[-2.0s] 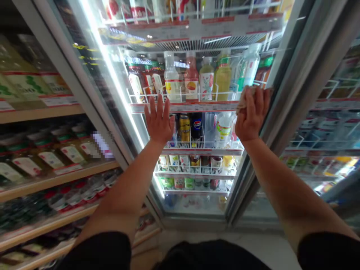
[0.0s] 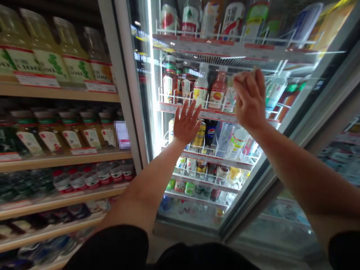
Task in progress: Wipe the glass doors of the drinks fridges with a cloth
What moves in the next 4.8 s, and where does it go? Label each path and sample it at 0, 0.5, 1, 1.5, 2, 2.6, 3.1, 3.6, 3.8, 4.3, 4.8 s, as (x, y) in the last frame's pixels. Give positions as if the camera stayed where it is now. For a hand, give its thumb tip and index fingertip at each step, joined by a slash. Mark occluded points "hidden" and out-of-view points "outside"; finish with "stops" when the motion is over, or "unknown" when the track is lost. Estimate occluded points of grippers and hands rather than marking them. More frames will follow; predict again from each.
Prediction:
crumpled beige cloth: (246, 81) (238, 66) (231, 64) (210, 73) (203, 81) (236, 76) (278, 70) (287, 95) (281, 101) (250, 109) (218, 110)
right hand: (240, 95)/(232, 81) (224, 86)/(219, 66) (219, 84)/(210, 67) (207, 88)/(197, 72) (204, 91)/(194, 78) (230, 93)/(222, 78) (261, 90)/(255, 72) (273, 110)/(271, 93) (274, 115)/(267, 100) (245, 125)/(236, 112) (217, 123)/(207, 111)

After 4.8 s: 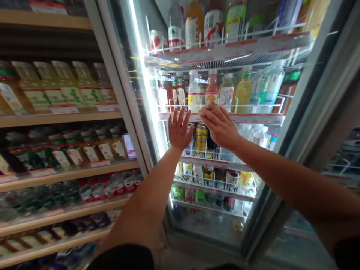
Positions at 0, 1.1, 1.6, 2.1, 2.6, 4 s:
crumpled beige cloth: (208, 112) (165, 89) (172, 74) (181, 60) (186, 91) (184, 133)
left hand: (193, 126)/(190, 110) (177, 105)/(182, 92) (190, 94)/(192, 79) (206, 85)/(203, 60) (207, 109)/(205, 88) (194, 149)/(196, 135)
right hand: (209, 125)/(196, 114) (218, 110)/(213, 91) (220, 108)/(213, 90) (225, 109)/(214, 93) (224, 111)/(214, 94) (227, 110)/(216, 95)

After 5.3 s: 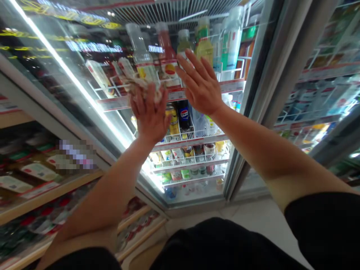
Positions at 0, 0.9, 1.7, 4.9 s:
crumpled beige cloth: (144, 90) (137, 88) (120, 65) hidden
left hand: (172, 114)/(165, 89) (166, 112)/(158, 87) (157, 94)/(146, 65) (125, 84)/(111, 51)
right hand: (189, 86)/(171, 68) (186, 88)/(172, 72) (187, 93)/(172, 77) unknown

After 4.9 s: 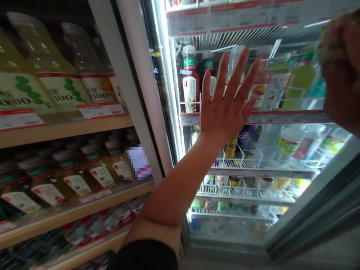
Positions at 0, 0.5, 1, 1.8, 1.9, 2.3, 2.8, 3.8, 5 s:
crumpled beige cloth: hidden (325, 69) (306, 95) (340, 86) (304, 106) (316, 99) (335, 53) (287, 61) (302, 76)
left hand: (254, 99)/(258, 63) (255, 102)/(259, 63) (259, 97)/(256, 63) (260, 97)/(251, 62) (262, 96)/(250, 61) (264, 93)/(254, 61) (265, 96)/(257, 58) (294, 85)/(299, 67) (288, 104)/(329, 84)

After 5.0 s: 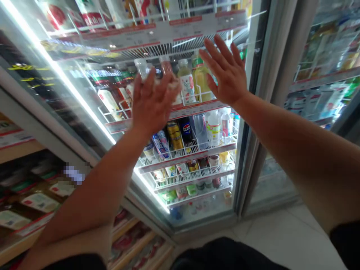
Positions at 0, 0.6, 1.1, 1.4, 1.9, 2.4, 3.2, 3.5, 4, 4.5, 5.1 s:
crumpled beige cloth: (164, 87) (143, 76) (154, 104) (141, 92) (140, 94) (153, 116) (152, 103) (162, 108) (148, 85) (158, 95) (183, 124)
left hand: (170, 106)/(182, 91) (162, 102)/(161, 78) (170, 123)/(172, 105) (165, 121)/(166, 100) (158, 120)/(164, 102) (161, 127)/(168, 112) (160, 119)/(171, 105) (173, 126)/(181, 110) (162, 112)/(166, 92) (166, 115)/(179, 101) (179, 132)/(199, 124)

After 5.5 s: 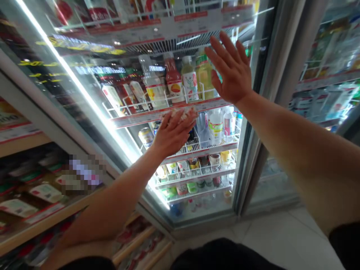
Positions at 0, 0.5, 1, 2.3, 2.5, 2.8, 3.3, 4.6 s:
crumpled beige cloth: (182, 120) (170, 102) (153, 75) (214, 61) (211, 86) (214, 69) (206, 89) (183, 89)
left hand: (184, 128)/(194, 115) (186, 124)/(185, 100) (180, 112)/(174, 84) (169, 105)/(159, 77) (170, 105)/(159, 77) (170, 104)/(159, 79) stops
right hand: (216, 73)/(202, 49) (212, 73)/(202, 52) (212, 71)/(204, 51) (215, 79)/(206, 65) (208, 99)/(202, 83) (210, 91)/(197, 84) (202, 101)/(191, 92) (192, 100)/(175, 84)

